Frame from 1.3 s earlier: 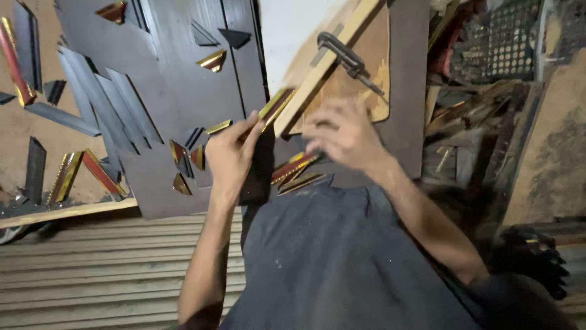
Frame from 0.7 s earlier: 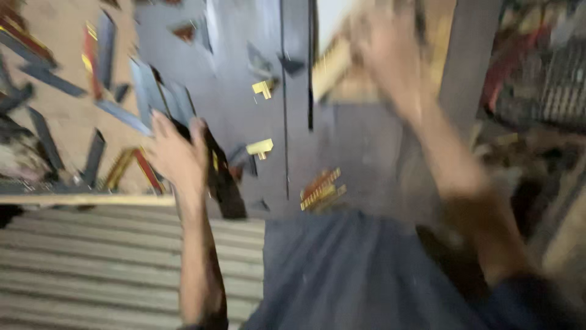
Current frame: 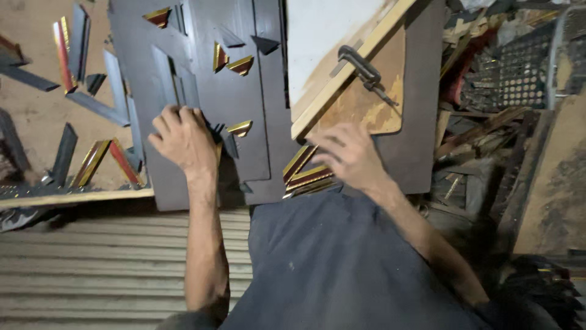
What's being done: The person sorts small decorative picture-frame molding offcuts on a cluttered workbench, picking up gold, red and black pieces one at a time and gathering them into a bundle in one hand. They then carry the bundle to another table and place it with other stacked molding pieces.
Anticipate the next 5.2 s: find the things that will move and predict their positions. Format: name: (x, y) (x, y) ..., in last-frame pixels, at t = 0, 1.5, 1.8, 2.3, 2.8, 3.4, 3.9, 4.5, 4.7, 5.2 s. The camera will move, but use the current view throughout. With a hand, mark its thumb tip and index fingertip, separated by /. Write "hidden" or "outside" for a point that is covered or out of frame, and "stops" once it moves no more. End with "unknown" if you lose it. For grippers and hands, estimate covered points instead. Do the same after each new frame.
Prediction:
wooden miter sled with fence and clamp: (346, 64) (344, 70) (341, 19) (345, 70) (344, 72) (344, 72) (340, 23) (346, 69) stops
black-backed gold molding piece: (188, 96) (312, 98) (293, 43) (307, 120) (304, 129) (298, 144) stops
black-backed gold molding piece: (165, 75) (165, 75) (165, 75) (145, 72) (319, 120) (308, 105) (294, 25) (298, 165) stops
black-backed gold molding piece: (169, 108) (169, 108) (169, 108) (169, 108) (169, 108) (169, 108) (166, 99) (193, 130) (281, 142) (308, 102)
left hand: (195, 111)/(186, 114) (296, 117)/(289, 115) (224, 93)/(214, 89) (145, 106)/(140, 107) (322, 163)/(315, 144) (292, 127)/(287, 117) (180, 105)/(156, 93) (193, 127)/(203, 125) (270, 141)/(278, 132) (292, 123)/(285, 115)
right hand: (315, 162)/(313, 142) (329, 118)/(322, 100) (322, 51)/(314, 44) (320, 114)/(314, 107) (313, 139)/(303, 125) (337, 121)/(334, 110) (318, 27)/(317, 19) (307, 170)/(302, 153) (295, 149)/(298, 134) (339, 114)/(336, 107)

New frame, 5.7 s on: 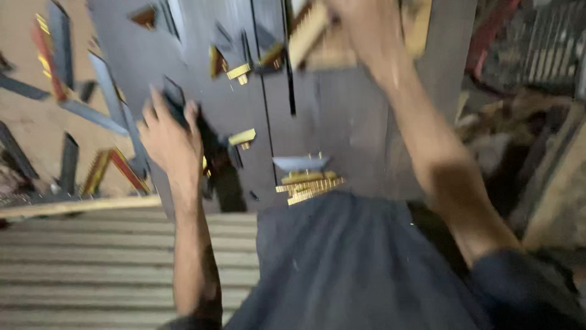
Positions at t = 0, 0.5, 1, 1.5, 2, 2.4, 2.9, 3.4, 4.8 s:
wooden miter sled with fence and clamp: (357, 14) (362, 69) (362, 69) (360, 52) (357, 71) (352, 45) stops
black-backed gold molding piece: (307, 16) (305, 161) (308, 175) hidden hidden hidden hidden hidden hidden
black-backed gold molding piece: (174, 101) (187, 122) (301, 135) (298, 101) (306, 103) (323, 165) hidden hidden hidden
bundle of short gold and red molding pieces: hidden hidden (311, 184) (311, 184) (311, 184) (324, 181) (310, 166) (308, 181) (460, 136)
left hand: (194, 106)/(166, 93) (200, 116)/(183, 115) (274, 144)/(268, 132) (275, 127)/(269, 115) (264, 162)/(244, 143) (321, 198)/(299, 145) (305, 179)/(290, 157) (299, 182)/(303, 162) (430, 148)/(428, 116)
right hand: (334, 29)/(333, 4) (314, 148)/(311, 144) (339, 116)/(340, 102) (332, 74)/(309, 73) (337, 91)/(318, 76) (318, 157)/(319, 147) (348, 170)/(351, 158) (339, 218)/(338, 173) (489, 181)/(505, 132)

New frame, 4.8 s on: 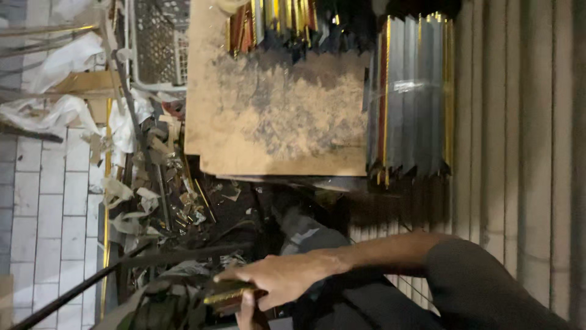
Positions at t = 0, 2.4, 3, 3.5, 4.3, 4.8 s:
left hand: (256, 280)/(232, 268) (225, 320)/(232, 309) outside outside outside outside
right hand: (258, 312)/(220, 279) (226, 164)/(237, 160) outside outside/(216, 320) outside/(215, 324) outside

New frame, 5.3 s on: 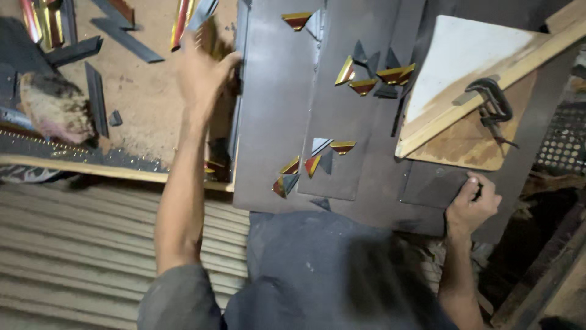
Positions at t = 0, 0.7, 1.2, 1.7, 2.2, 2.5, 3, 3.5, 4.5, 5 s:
bunch of black, red and gold molding offcuts: (207, 37) (190, 3) outside outside outside (199, 26) (237, 72) (270, 113) stops
red and gold beaded molding piece: hidden hidden hidden hidden hidden hidden hidden hidden (227, 73) (353, 108)
left hand: (239, 55)/(200, 32) (219, 34)/outside (192, 4)/outside outside (189, 25)/outside outside outside (161, 11)/outside (232, 98)/(229, 73) (345, 105)/(346, 99)
right hand: (473, 177)/(472, 173) (473, 180)/(471, 177) (474, 184)/(471, 182) (475, 186)/(474, 186) (478, 186)/(477, 184) (479, 187)/(478, 187) (478, 188)/(477, 189) (476, 184)/(475, 181) (463, 176)/(465, 173) (458, 176)/(463, 173)

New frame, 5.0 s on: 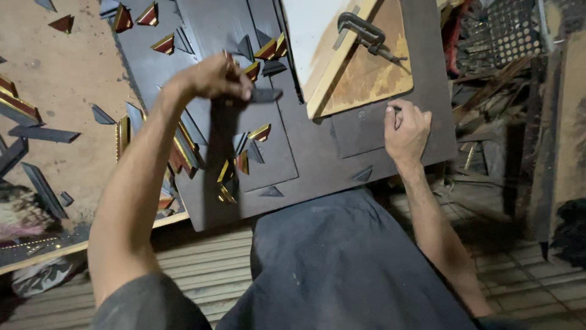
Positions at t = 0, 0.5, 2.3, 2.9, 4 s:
wooden miter sled with fence and clamp: (348, 44) (348, 44) (338, 12) (349, 51) (341, 10)
red and gold beaded molding piece: (261, 94) hidden (293, 24) (324, 151) (337, 167)
red and gold beaded molding piece: hidden hidden hidden (187, 140) (292, 37)
left hand: (251, 95)/(252, 89) outside (198, 123)/(168, 122) (200, 141)/(183, 136) (258, 106)/(252, 98)
right hand: (388, 109)/(391, 104) (385, 110)/(388, 106) (317, 13)/(314, 14) (328, 138)/(329, 135) (316, 29)/(302, 19)

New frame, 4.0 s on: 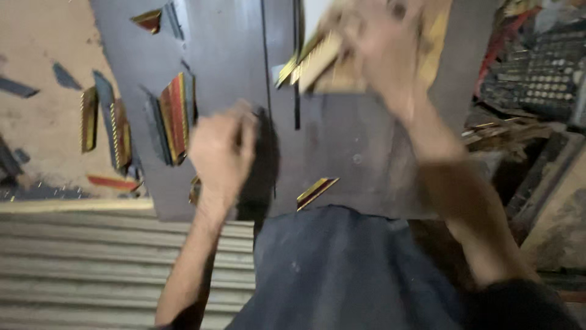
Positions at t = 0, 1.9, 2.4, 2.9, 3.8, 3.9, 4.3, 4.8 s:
wooden miter sled with fence and clamp: (375, 27) (371, 35) (372, 83) (372, 83) (372, 30) (374, 26) (371, 81) (370, 85)
red and gold beaded molding piece: (307, 53) (304, 201) stops
red and gold beaded molding piece: hidden (315, 35) (312, 159) (314, 190) stops
black-backed gold molding piece: (157, 126) (157, 126) (157, 131) (308, 170) (310, 47) (313, 29) (318, 134) (312, 172)
red and gold beaded molding piece: (170, 119) (170, 119) (170, 119) (170, 119) (170, 119) (181, 106) (166, 98) (315, 112)
left hand: (249, 117)/(244, 106) (192, 117)/(168, 105) (171, 116)/(144, 114) (289, 152)/(283, 146) (237, 121)/(234, 114) (198, 122)/(180, 112) (174, 126)/(160, 125) (301, 135)/(294, 123)
right hand: (340, 42)/(326, 26) (341, 33)/(333, 29) (327, 146)/(327, 145) (320, 166)/(314, 153) (342, 50)/(330, 36) (343, 35)/(340, 26) (334, 127)/(331, 124) (343, 150)/(344, 140)

